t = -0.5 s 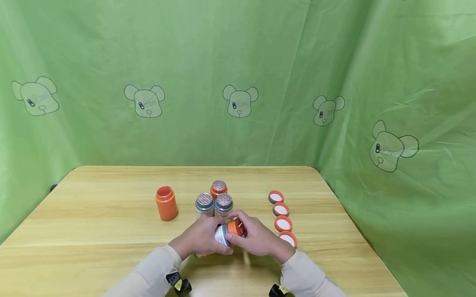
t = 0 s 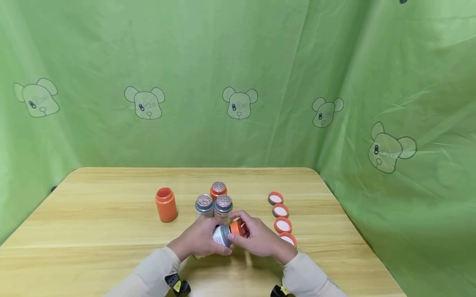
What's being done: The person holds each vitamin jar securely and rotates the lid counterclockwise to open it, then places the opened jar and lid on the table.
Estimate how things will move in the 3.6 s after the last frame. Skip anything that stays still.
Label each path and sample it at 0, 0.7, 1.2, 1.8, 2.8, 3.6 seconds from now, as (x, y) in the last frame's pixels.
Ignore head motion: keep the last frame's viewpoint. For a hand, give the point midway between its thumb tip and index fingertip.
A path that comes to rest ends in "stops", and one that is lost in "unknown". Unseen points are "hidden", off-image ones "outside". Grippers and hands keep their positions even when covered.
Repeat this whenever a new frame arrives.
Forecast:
gray vitamin jar with white and orange label: (213, 239) (202, 239) (190, 232) (186, 226) stops
orange jar lid: (237, 229) (254, 218) (271, 202) (277, 192) (273, 185) (270, 186)
left hand: (241, 240) (226, 233) (212, 225) (203, 220) stops
right hand: (241, 225) (256, 216) (274, 201) (283, 189) stops

